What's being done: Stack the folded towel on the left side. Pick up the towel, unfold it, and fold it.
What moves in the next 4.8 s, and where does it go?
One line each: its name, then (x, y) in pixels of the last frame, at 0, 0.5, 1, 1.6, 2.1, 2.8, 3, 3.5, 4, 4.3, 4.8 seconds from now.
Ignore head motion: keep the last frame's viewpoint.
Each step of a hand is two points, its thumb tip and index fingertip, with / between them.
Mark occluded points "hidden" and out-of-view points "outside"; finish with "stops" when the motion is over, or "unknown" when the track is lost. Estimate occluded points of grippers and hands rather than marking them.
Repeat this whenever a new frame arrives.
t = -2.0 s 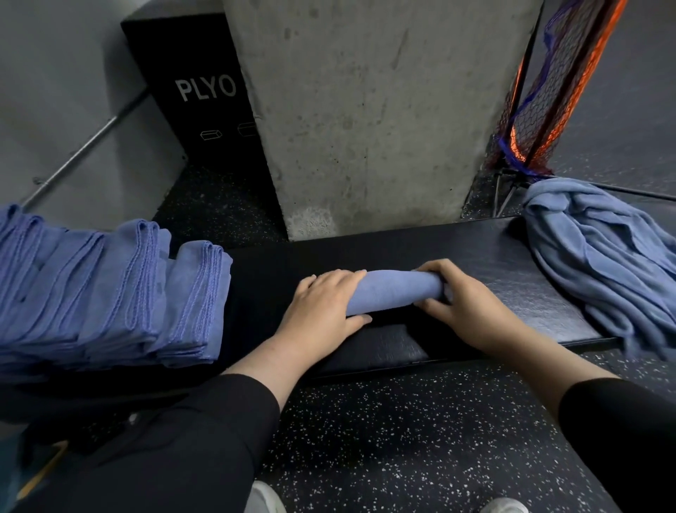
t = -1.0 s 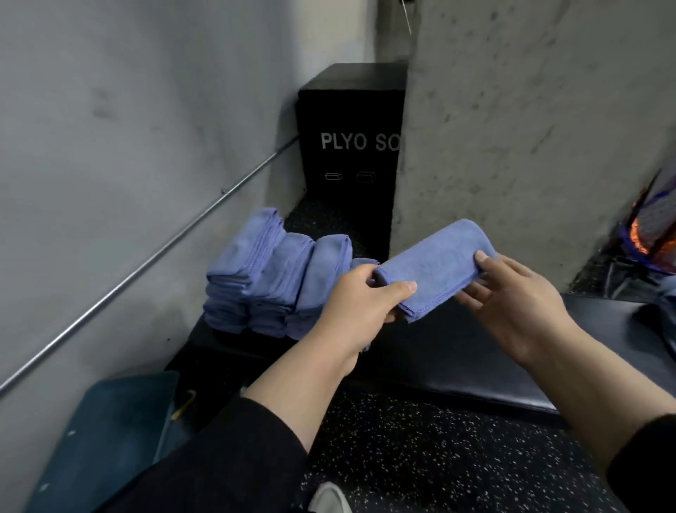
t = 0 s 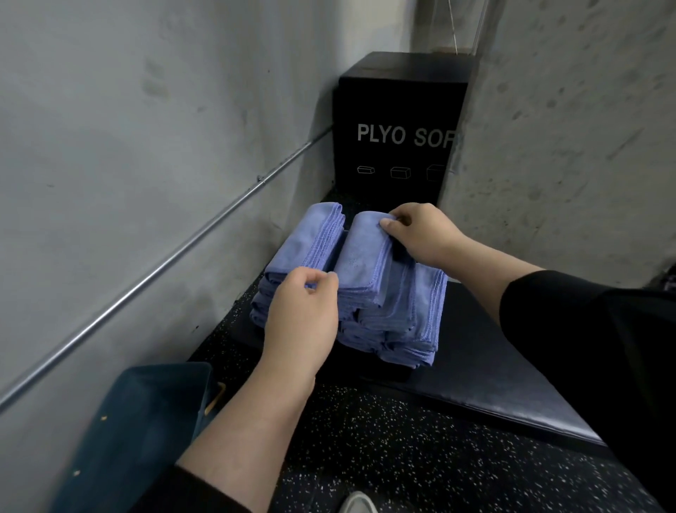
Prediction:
blue towel: (363, 255) (376, 260) stops
blue towel: outside outside outside outside outside outside outside outside outside outside (658, 330)
left hand: (328, 270)/(332, 273) (446, 252)/(459, 263) outside/(675, 347) outside/(667, 354) outside outside outside/(668, 324) outside outside outside (610, 279)/(624, 282)
right hand: (383, 217)/(388, 216) (497, 219)/(489, 224) outside outside outside outside outside outside outside outside outside

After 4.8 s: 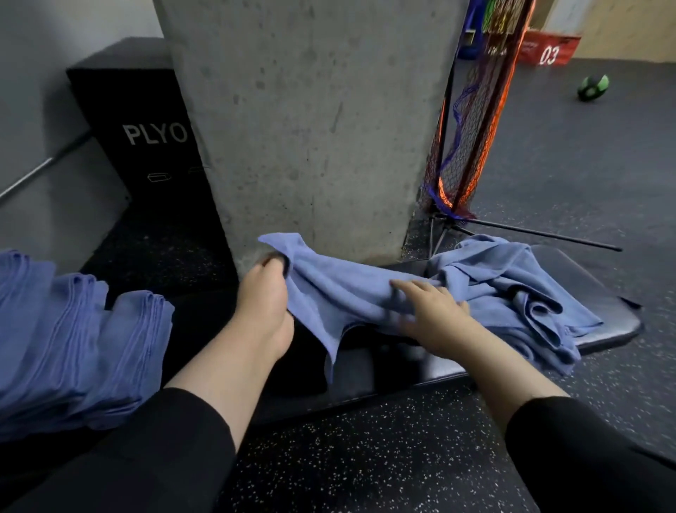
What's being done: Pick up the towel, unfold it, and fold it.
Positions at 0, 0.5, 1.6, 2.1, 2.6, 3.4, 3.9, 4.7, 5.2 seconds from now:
blue towel: (333, 291) (369, 293) (320, 302) (313, 298) (295, 320) (275, 315) (270, 322) (298, 224) (308, 294)
crumpled blue towel: (502, 301) (502, 301) (459, 313) stops
left hand: (291, 254)/(302, 254) (345, 257)/(353, 258) (309, 267)/(301, 278) (299, 252)/(300, 265) (259, 309)/(250, 295) (261, 363)/(256, 350) (255, 366)/(237, 370) (171, 179)/(177, 211) (211, 259)/(224, 277)
right hand: (396, 314)/(394, 280) (413, 270)/(408, 260) (389, 307)/(380, 292) (355, 303)/(360, 276) (366, 318)/(364, 318) (271, 398)/(288, 382) (298, 341)/(302, 344) (448, 121)/(436, 124) (380, 251)/(401, 257)

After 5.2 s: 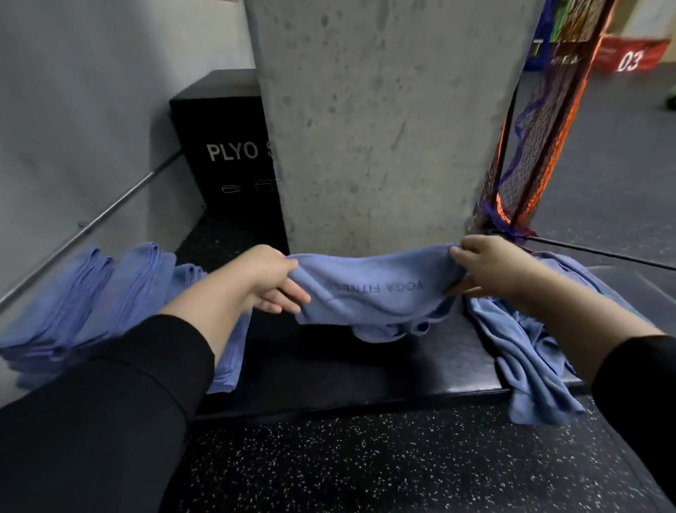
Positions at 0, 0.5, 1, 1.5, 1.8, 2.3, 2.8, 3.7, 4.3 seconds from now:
blue towel: (378, 293) (371, 184) (378, 161) (383, 325) (380, 344) (371, 368) (363, 342) (372, 366) (369, 361)
left hand: (293, 260)/(302, 275) (293, 126)/(290, 122) (273, 93)/(287, 79) (306, 300)/(295, 322) (311, 356)/(293, 373) (311, 387)/(305, 406) (296, 295)/(295, 314) (314, 354)/(304, 367) (312, 306)/(307, 323)
right hand: (441, 260)/(462, 267) (455, 107)/(445, 121) (509, 67)/(493, 89) (454, 315)/(459, 328) (453, 355)/(465, 366) (440, 347)/(448, 362) (420, 293)/(421, 308) (433, 339)/(445, 355) (396, 305)/(404, 318)

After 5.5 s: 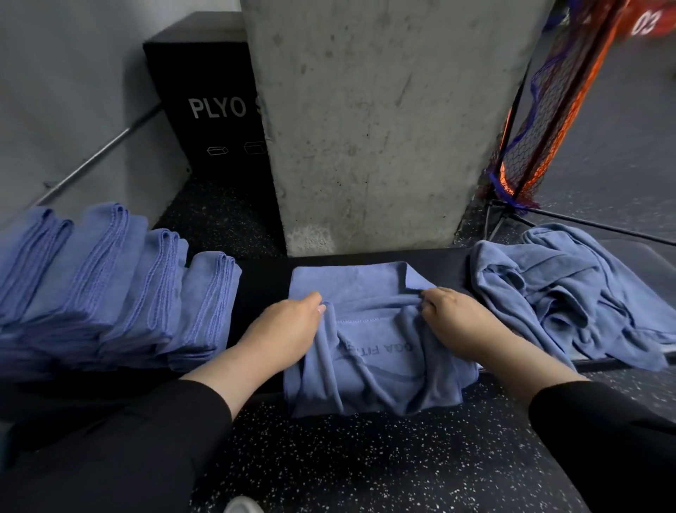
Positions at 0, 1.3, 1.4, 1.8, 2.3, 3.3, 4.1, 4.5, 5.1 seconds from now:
blue towel: (375, 341) (376, 332) (375, 332) (375, 317) (374, 295) (398, 314) (372, 322) (362, 305) (366, 301)
left hand: (320, 304)/(307, 319) (308, 266)/(314, 253) (308, 267)/(314, 251) (304, 253)/(304, 255) (256, 207)/(234, 237) (236, 171)/(218, 238) (347, 322)/(341, 289) (339, 294)/(328, 269) (352, 317)/(342, 286)
right hand: (425, 301)/(434, 314) (423, 274)/(429, 261) (424, 274)/(429, 265) (433, 249)/(441, 246) (490, 211)/(522, 225) (569, 177)/(544, 211) (394, 322)/(404, 285) (414, 290)/(415, 270) (443, 293)/(447, 295)

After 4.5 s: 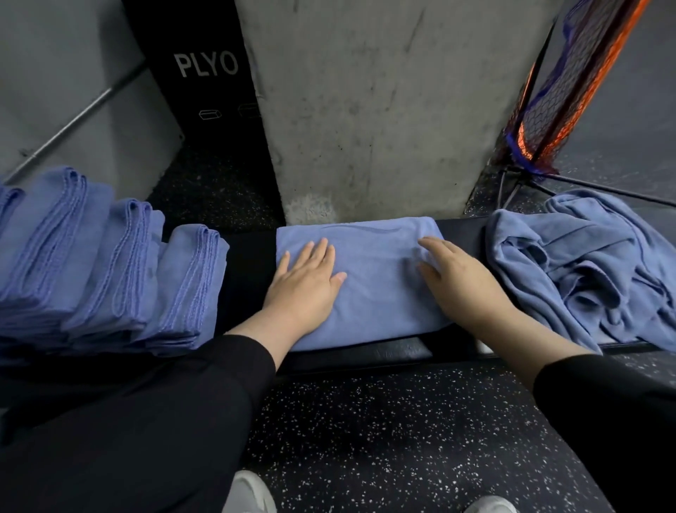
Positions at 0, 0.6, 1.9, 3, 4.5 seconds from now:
blue towel: (364, 281) (369, 278) (371, 293) (371, 302) (373, 292)
left hand: (339, 270)/(327, 242) (353, 296)/(343, 261) (275, 350)/(273, 360) (277, 263)/(288, 253) (320, 307)/(321, 291)
right hand: (422, 266)/(423, 243) (456, 269)/(460, 271) (485, 339)/(483, 338) (442, 251)/(452, 255) (378, 299)/(376, 292)

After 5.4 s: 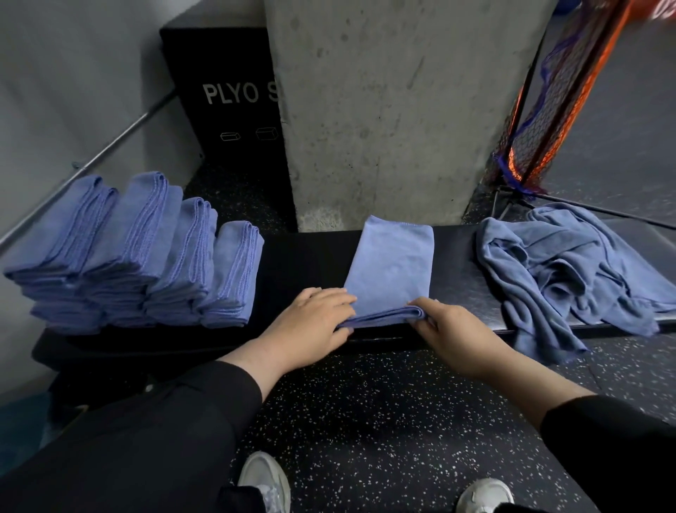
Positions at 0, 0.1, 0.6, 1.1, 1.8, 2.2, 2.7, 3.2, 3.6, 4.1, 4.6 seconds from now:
blue towel: (389, 273) (391, 277) (392, 287) (386, 286) (392, 284) (395, 284) (394, 280) (401, 275) (402, 260) (352, 226) (275, 234)
left hand: (354, 329)/(358, 312) (350, 314)/(348, 318) (362, 272)/(360, 248) (373, 270)/(374, 251) (380, 323)/(376, 283) (374, 280)/(363, 283) (384, 285)/(379, 263) (378, 274)/(376, 256) (391, 271)/(378, 248) (348, 252)/(323, 228) (254, 258)/(244, 234)
right hand: (412, 319)/(408, 320) (417, 307)/(427, 318) (425, 261)/(436, 283) (398, 268)/(393, 259) (421, 308)/(417, 297) (420, 290)/(426, 273) (407, 296)/(409, 267) (416, 268)/(424, 245) (421, 217)/(418, 225) (369, 195)/(358, 207) (290, 199)/(290, 209)

